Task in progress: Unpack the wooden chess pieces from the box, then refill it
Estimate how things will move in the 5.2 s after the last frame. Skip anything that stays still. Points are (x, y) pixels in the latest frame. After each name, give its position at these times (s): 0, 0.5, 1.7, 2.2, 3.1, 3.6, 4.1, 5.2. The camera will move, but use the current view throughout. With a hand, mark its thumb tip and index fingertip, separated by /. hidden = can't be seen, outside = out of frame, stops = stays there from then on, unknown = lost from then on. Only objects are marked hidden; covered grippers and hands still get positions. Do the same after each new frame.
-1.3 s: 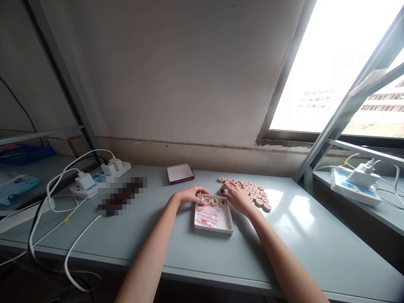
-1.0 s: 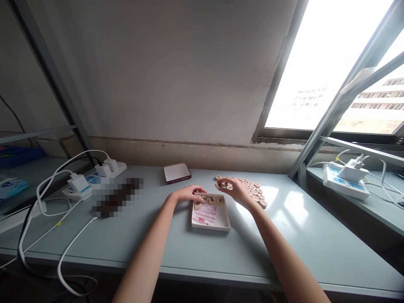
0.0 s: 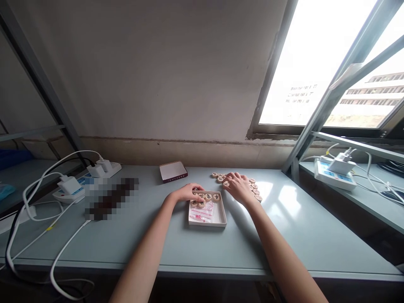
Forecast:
round wooden chess piece: hidden (219, 180) (201, 204) stops
round wooden chess piece: hidden hidden hidden hidden (222, 186) (214, 201) (209, 203) (208, 197)
left hand: (204, 202)/(205, 194) (204, 201)/(205, 194) (210, 201)/(208, 194) (210, 201)/(208, 194) (209, 201)/(207, 194) (210, 201)/(208, 194) (207, 198)/(206, 194) (198, 189)/(198, 190)
right hand: (224, 184)/(223, 183) (219, 187)/(217, 186) (230, 185)/(228, 184) (231, 187)/(229, 187) (222, 189)/(222, 189) (219, 206)/(216, 201) (219, 194)/(217, 192) (202, 201)/(199, 196)

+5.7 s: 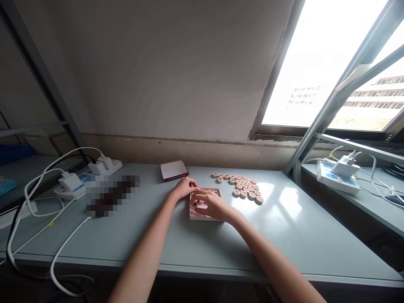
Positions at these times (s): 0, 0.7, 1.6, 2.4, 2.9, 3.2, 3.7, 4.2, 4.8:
round wooden chess piece: hidden hidden hidden hidden (221, 184) (219, 184) (209, 204) stops
right hand: (197, 207)/(191, 206) (201, 200)/(201, 201) (209, 200)/(206, 197) (209, 196)/(209, 198) (220, 186)/(218, 182) (218, 185)/(218, 184) (211, 208)/(207, 205) (214, 207)/(213, 204) (222, 182)/(219, 178)

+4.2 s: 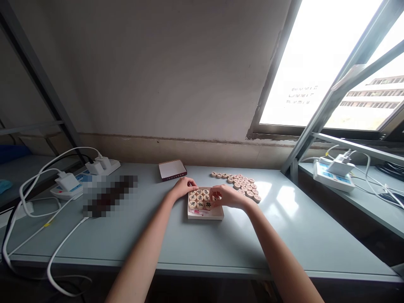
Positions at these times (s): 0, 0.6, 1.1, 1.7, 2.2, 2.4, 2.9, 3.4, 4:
round wooden chess piece: hidden hidden (221, 183) (222, 183) (217, 203) stops
round wooden chess piece: (214, 174) (214, 174) (214, 174) (214, 174) (214, 174) (214, 174) (214, 174) (215, 174) (207, 185)
right hand: (213, 205)/(211, 203) (221, 182)/(217, 177) (222, 183)/(220, 181) (221, 186)/(221, 187) (218, 209)/(213, 204) (218, 208)/(214, 204) (219, 185)/(215, 182) (215, 180)/(212, 173) (208, 189)/(205, 186)

